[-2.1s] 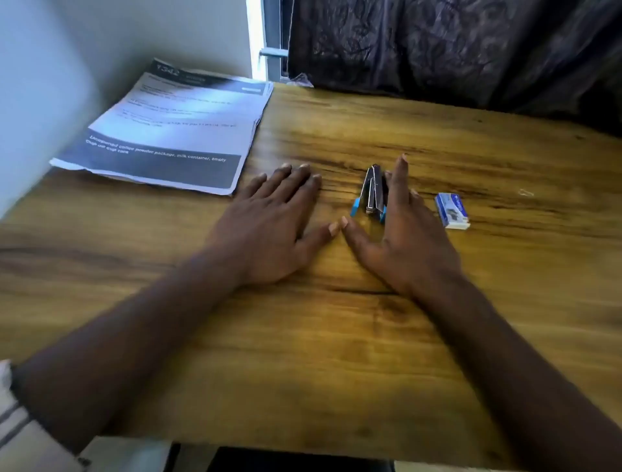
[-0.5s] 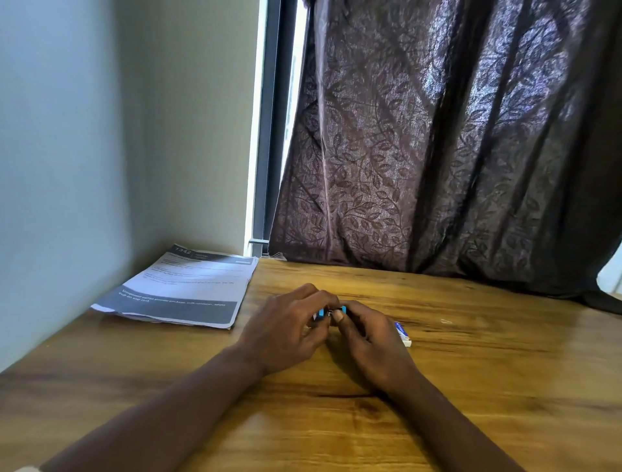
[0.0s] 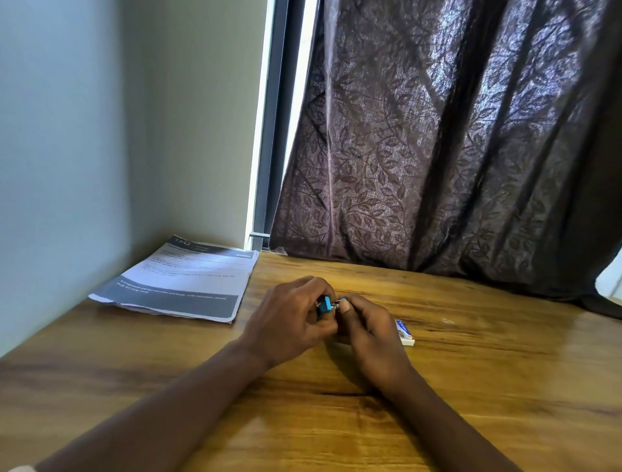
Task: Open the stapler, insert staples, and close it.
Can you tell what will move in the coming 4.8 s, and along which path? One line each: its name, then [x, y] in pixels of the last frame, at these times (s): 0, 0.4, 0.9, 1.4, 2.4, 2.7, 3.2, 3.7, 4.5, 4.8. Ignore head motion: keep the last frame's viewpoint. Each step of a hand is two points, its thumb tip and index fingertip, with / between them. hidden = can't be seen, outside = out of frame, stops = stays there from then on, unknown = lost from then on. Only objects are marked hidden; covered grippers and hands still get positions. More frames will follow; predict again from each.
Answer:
small metal stapler with blue tips: [331, 306] [330, 309] [317, 287] [314, 303] [288, 303] [292, 301] [298, 305] [296, 310] [306, 306] [313, 310]
short strip of staples: hidden hidden hidden hidden hidden hidden hidden hidden [281, 304] [275, 322]
left hand: [340, 318]/[334, 300] [321, 286]/[323, 276] [278, 264]/[285, 254] [290, 268]/[297, 253] [262, 265]/[277, 253] [268, 260]/[259, 245] [291, 290]/[294, 284] [288, 297]/[291, 296] [274, 299]/[277, 302] [270, 311]/[272, 317]
right hand: [339, 301]/[323, 306] [376, 309]/[355, 307] [365, 304]/[343, 298] [293, 262]/[287, 290] [293, 279]/[280, 288] [295, 291]/[289, 278] [292, 297]/[288, 280] [294, 309]/[289, 284] [302, 302]/[304, 280] [313, 302]/[313, 280]

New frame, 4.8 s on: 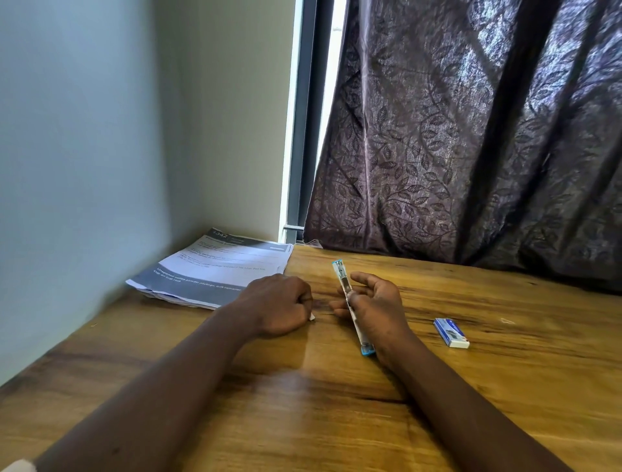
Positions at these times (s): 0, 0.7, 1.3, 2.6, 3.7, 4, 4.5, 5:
small metal stapler with blue tips: [353, 306] [354, 305] [353, 317] [364, 333] stops
blue and white staple box: [451, 333] [451, 333] [451, 333] [434, 325] [364, 297] [372, 296] [374, 298] [370, 308]
left hand: [307, 306]/[309, 312] [306, 305]/[311, 312] [315, 303]/[318, 306] [357, 309]/[348, 317] [344, 280]/[350, 282] [336, 273]/[346, 273] [328, 280]/[341, 268] [346, 296]/[353, 289]
right hand: [351, 297]/[351, 273] [372, 307]/[349, 297] [372, 289]/[359, 287] [426, 323]/[439, 313] [372, 307]/[362, 286] [379, 300]/[369, 287] [382, 304]/[370, 285] [378, 304]/[369, 295]

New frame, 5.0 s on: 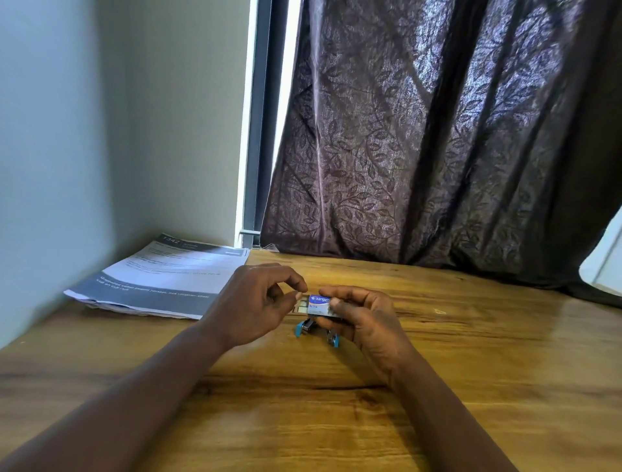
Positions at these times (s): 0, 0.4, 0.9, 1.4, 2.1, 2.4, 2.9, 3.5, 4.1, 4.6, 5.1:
blue and white staple box: [321, 306] [320, 307] [322, 308] [323, 312] [327, 314] [339, 307] [342, 308] [335, 313] [333, 306] [327, 304] [320, 304]
short strip of staples: hidden hidden hidden hidden hidden [287, 330] [280, 352] stops
left hand: [299, 296]/[306, 289] [296, 302]/[304, 297] [298, 305]/[305, 298] [302, 316]/[306, 307] [301, 301]/[305, 300] [285, 320]/[287, 324] [280, 326]/[283, 331] [274, 314]/[276, 300] [279, 304]/[283, 298] [297, 294]/[302, 286] [300, 295]/[304, 290]
right hand: [328, 301]/[320, 293] [329, 298]/[317, 294] [330, 302]/[317, 295] [331, 309]/[318, 303] [334, 310]/[321, 305] [347, 304]/[336, 298] [349, 306]/[338, 299] [344, 309]/[332, 302] [342, 303]/[332, 295] [332, 305]/[324, 292] [325, 303]/[317, 292]

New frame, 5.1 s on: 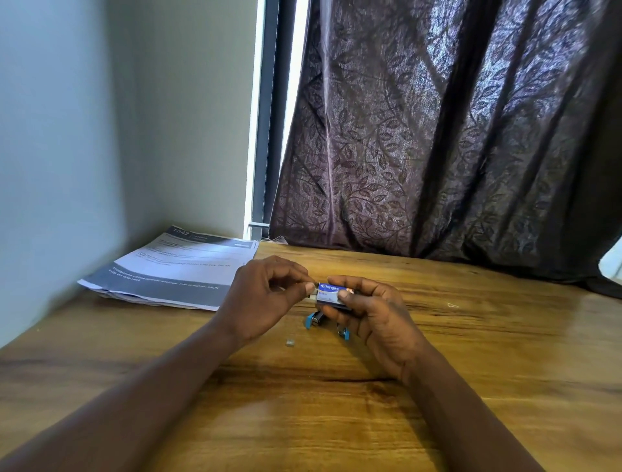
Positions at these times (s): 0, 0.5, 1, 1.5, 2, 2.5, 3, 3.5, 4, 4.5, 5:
blue and white staple box: [331, 295] [328, 300] [336, 295] [332, 298] [333, 298] [336, 297] [330, 299] [326, 301] [314, 282] [288, 303] [290, 311]
left hand: [310, 286]/[314, 282] [312, 294]/[311, 282] [302, 284]/[309, 279] [310, 291]/[311, 282] [305, 289]/[305, 279] [304, 289]/[314, 279] [309, 298]/[311, 286] [314, 306]/[312, 293] [300, 280]/[304, 270] [285, 285]/[284, 284] [294, 293]/[282, 296]
right hand: [336, 295]/[327, 283] [333, 299]/[323, 286] [340, 297]/[331, 285] [337, 297]/[328, 285] [338, 299]/[330, 285] [342, 299]/[333, 285] [336, 299]/[328, 287] [332, 299]/[322, 286] [326, 287]/[322, 269] [329, 304]/[325, 301] [321, 318]/[334, 298]

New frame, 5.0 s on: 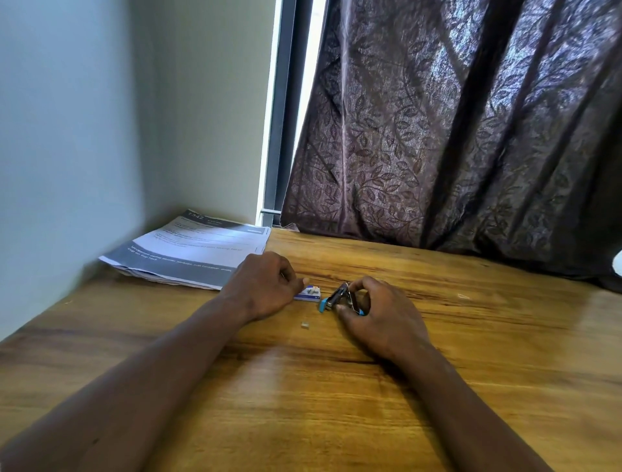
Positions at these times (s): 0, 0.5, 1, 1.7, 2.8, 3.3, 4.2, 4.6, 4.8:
small metal stapler with blue tips: [343, 296] [354, 292] [338, 270] [332, 296] [366, 328] [352, 322] [357, 298] [364, 300] [359, 303]
short strip of staples: [305, 326] [305, 326] [305, 326] [305, 326] [305, 326] [305, 326] [305, 326] [315, 303] [320, 291]
left hand: [308, 278]/[297, 281] [322, 295]/[326, 270] [332, 266]/[334, 256] [316, 249]/[326, 266] [335, 262]/[329, 298] [329, 254]/[328, 293] [315, 290]/[307, 299] [309, 322]/[313, 319] [315, 290]/[314, 289]
right hand: [335, 303]/[347, 284] [349, 289]/[356, 273] [351, 277]/[353, 280] [352, 270]/[316, 270] [332, 271]/[321, 284] [336, 287]/[317, 264] [360, 280]/[338, 276] [362, 278]/[343, 272] [358, 282]/[346, 266]

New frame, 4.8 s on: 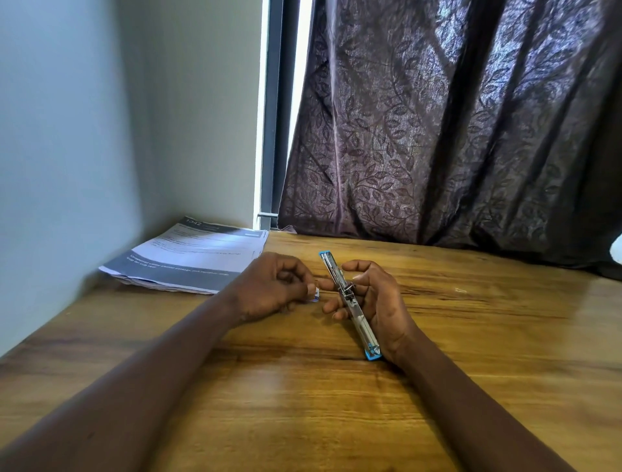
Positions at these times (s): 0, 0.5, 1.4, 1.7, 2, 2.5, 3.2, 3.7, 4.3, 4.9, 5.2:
small metal stapler with blue tips: [350, 300] [343, 306] [338, 311] [338, 314] [336, 315] [334, 310] [335, 306] [332, 308] [326, 309] [339, 313] [332, 299]
left hand: [312, 290]/[311, 289] [312, 280]/[315, 269] [317, 283]/[325, 272] [322, 293]/[328, 280] [314, 286]/[322, 276] [314, 283]/[309, 260] [320, 272]/[317, 270] [316, 272]/[304, 255] [304, 256]/[303, 252] [316, 258]/[319, 251] [307, 248]/[306, 244]
right hand: [353, 280]/[341, 265] [341, 282]/[332, 267] [325, 285]/[323, 270] [325, 291]/[323, 271] [322, 297]/[322, 271] [324, 297]/[323, 269] [330, 293]/[329, 264] [323, 294]/[323, 264] [320, 294]/[319, 265] [326, 275]/[324, 267] [325, 272]/[321, 272]

